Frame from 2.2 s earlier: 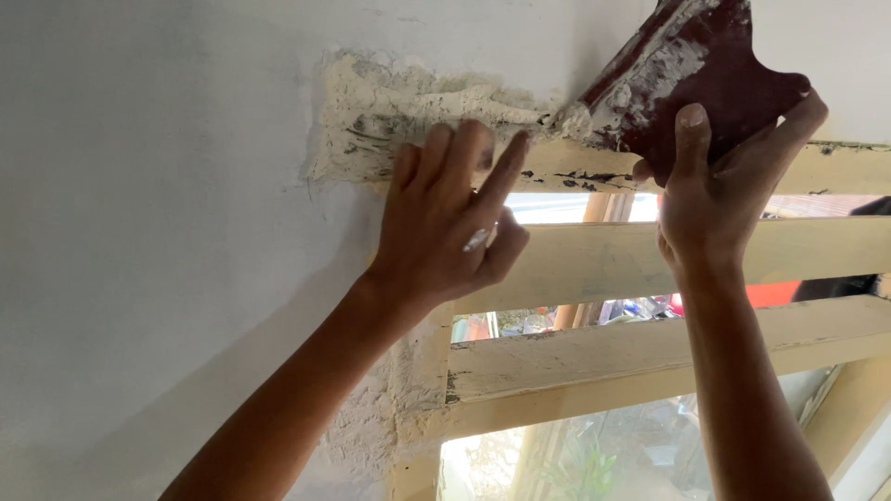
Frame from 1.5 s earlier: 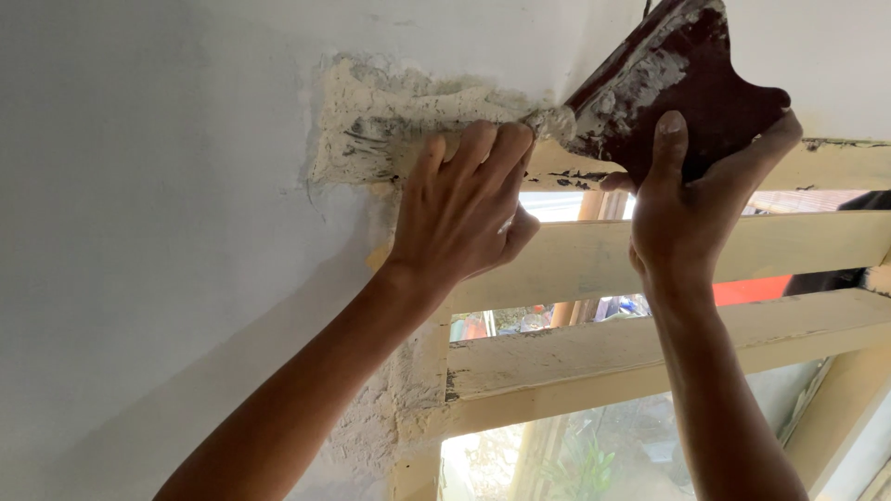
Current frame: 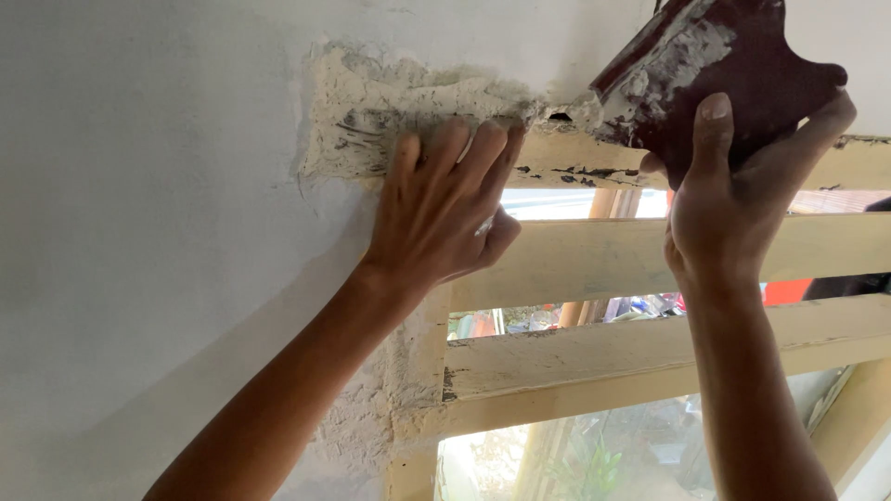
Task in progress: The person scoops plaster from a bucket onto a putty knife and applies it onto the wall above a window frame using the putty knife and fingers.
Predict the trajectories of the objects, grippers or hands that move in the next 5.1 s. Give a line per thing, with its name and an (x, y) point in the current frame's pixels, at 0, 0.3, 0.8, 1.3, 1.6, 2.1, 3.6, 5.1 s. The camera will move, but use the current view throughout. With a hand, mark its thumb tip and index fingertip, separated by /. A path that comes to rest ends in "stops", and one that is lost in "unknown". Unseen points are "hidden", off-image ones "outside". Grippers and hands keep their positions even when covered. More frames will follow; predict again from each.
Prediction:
dark red putty knife: (721, 81) (688, 75) (670, 64) (658, 75) (665, 76) (718, 80) (662, 89) (665, 105)
left hand: (485, 211)/(502, 123) (486, 201)/(497, 114) (474, 184)/(490, 93) (468, 180)/(492, 94) (466, 192)/(493, 107) (462, 189)/(499, 99) (496, 202)/(533, 129) (493, 228)/(512, 154)
right hand: (712, 125)/(781, 91) (687, 95)/(755, 71) (674, 102)/(740, 74) (661, 105)/(727, 71) (669, 98)/(748, 78) (719, 110)/(819, 88) (664, 119)/(735, 96) (667, 134)/(777, 125)

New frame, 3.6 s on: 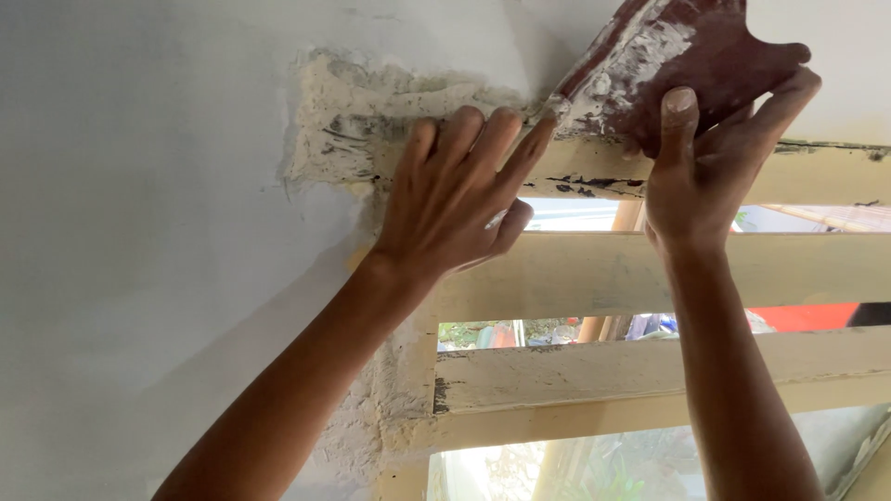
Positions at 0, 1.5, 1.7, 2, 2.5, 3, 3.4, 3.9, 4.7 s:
dark red putty knife: (675, 63) (680, 80) (677, 83) (666, 93) (667, 92) (719, 90) (701, 95) (709, 91) (661, 69)
left hand: (501, 194)/(535, 115) (500, 221)/(515, 143) (505, 223)/(535, 137) (496, 226)/(525, 142) (490, 220)/(516, 147) (495, 222)/(520, 142) (492, 226)/(521, 144) (486, 229)/(519, 144) (444, 179)/(475, 94)
right hand: (679, 95)/(758, 65) (683, 111)/(808, 94) (673, 126)/(800, 104) (672, 141)/(798, 110) (667, 143)/(789, 110) (725, 111)/(840, 85) (699, 115)/(814, 70) (709, 117)/(796, 78) (670, 94)/(730, 61)

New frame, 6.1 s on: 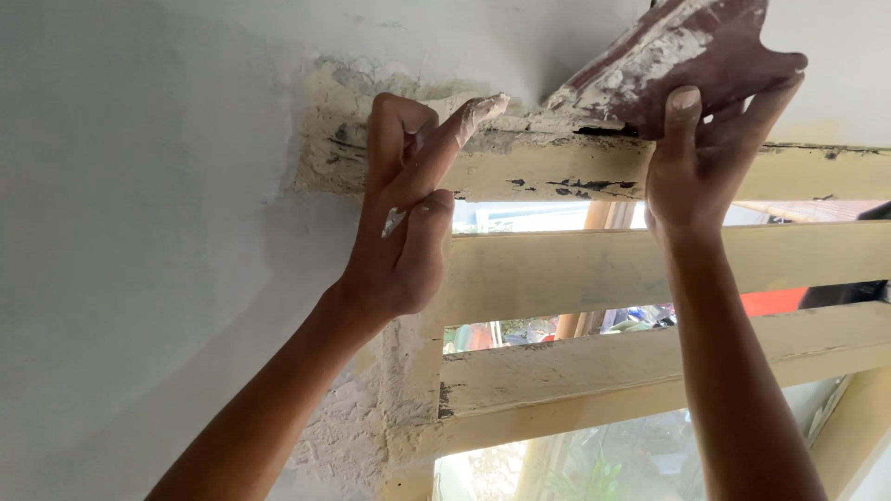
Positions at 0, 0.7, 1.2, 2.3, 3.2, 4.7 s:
dark red putty knife: (682, 58) (661, 67) (662, 80) (649, 86) (651, 75) (665, 55)
left hand: (437, 191)/(475, 112) (467, 203)/(492, 115) (487, 221)/(500, 138) (498, 230)/(510, 151) (489, 232)/(477, 164) (483, 210)/(495, 131)
right hand: (683, 97)/(782, 55) (668, 92)/(734, 57) (665, 112)/(728, 77) (655, 114)/(723, 79) (656, 101)/(759, 72) (687, 77)/(754, 36)

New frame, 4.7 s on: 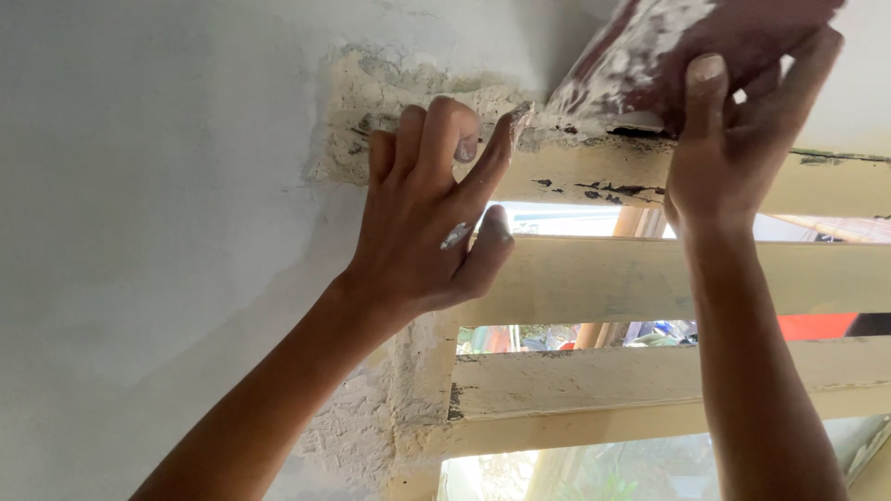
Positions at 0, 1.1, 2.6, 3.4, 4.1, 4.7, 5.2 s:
dark red putty knife: (692, 45) (708, 57) (653, 117) (671, 92) (621, 138) (596, 215) (606, 202)
left hand: (494, 210)/(507, 128) (491, 179)/(503, 196) (490, 277)/(518, 172) (494, 217)/(503, 234) (437, 167)/(446, 204) (417, 149)/(480, 165) (490, 233)/(515, 171)
right hand: (716, 68)/(792, 22) (711, 94)/(798, 36) (668, 142)/(729, 115) (685, 126)/(740, 87) (639, 159)/(683, 125) (620, 222)/(654, 194) (626, 209)/(662, 199)

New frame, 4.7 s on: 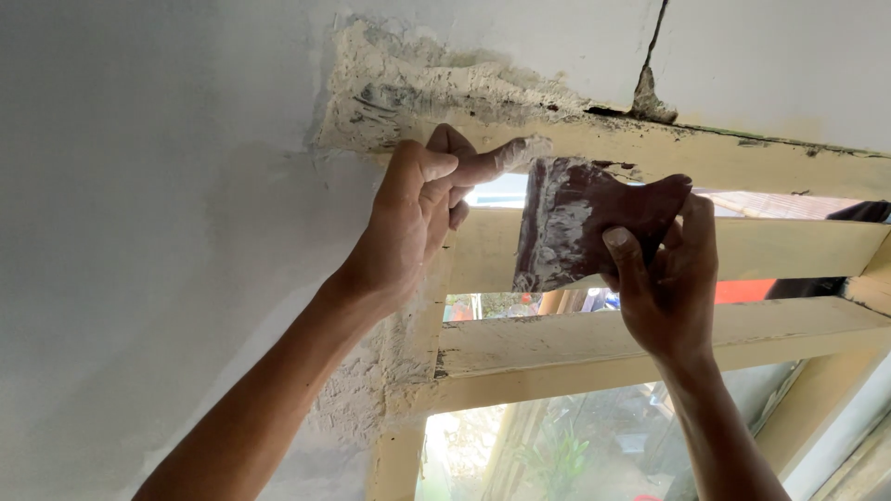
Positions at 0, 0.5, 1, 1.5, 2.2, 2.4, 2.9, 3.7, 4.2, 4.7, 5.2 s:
dark red putty knife: (592, 220) (601, 208) (622, 204) (610, 124) (591, 105) (625, 86) (605, 117) (599, 118) (643, 88) (583, 81) (643, 133)
left hand: (438, 145)/(493, 165) (507, 232)/(522, 173) (481, 253)/(521, 210) (467, 264)/(510, 215) (460, 272)/(499, 219) (460, 267)/(497, 219) (457, 273)/(494, 222) (449, 276)/(487, 223) (443, 258)/(482, 217) (423, 253)/(470, 234) (409, 273)/(450, 267)
right hand: (615, 227)/(646, 203) (620, 215)/(652, 208) (646, 204)/(676, 187) (631, 110)/(641, 63) (634, 64)/(618, 73) (640, 71)/(624, 79) (635, 93)/(624, 79) (633, 84)/(632, 79) (668, 71)/(666, 75) (606, 73)/(609, 11) unknown

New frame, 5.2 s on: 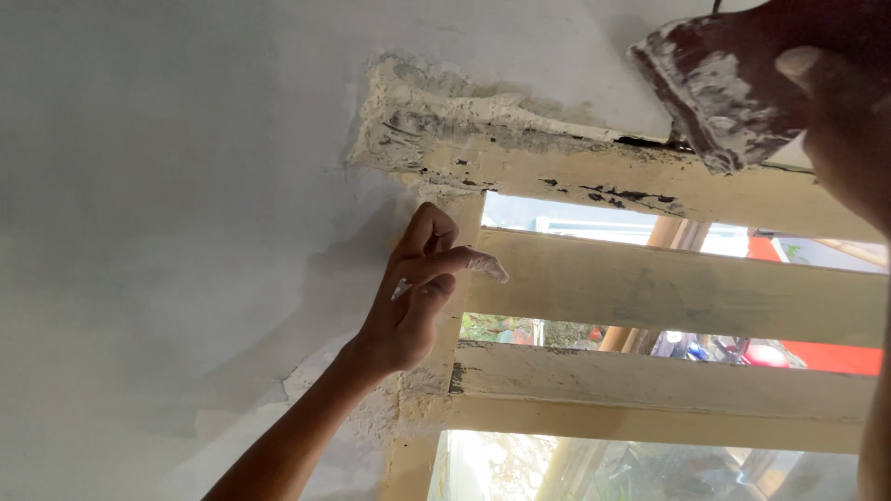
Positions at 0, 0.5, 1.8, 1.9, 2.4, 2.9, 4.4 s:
dark red putty knife: (715, 136) (787, 197) outside outside outside outside outside
left hand: (448, 276)/(492, 271) (467, 330)/(518, 331) outside outside outside outside outside

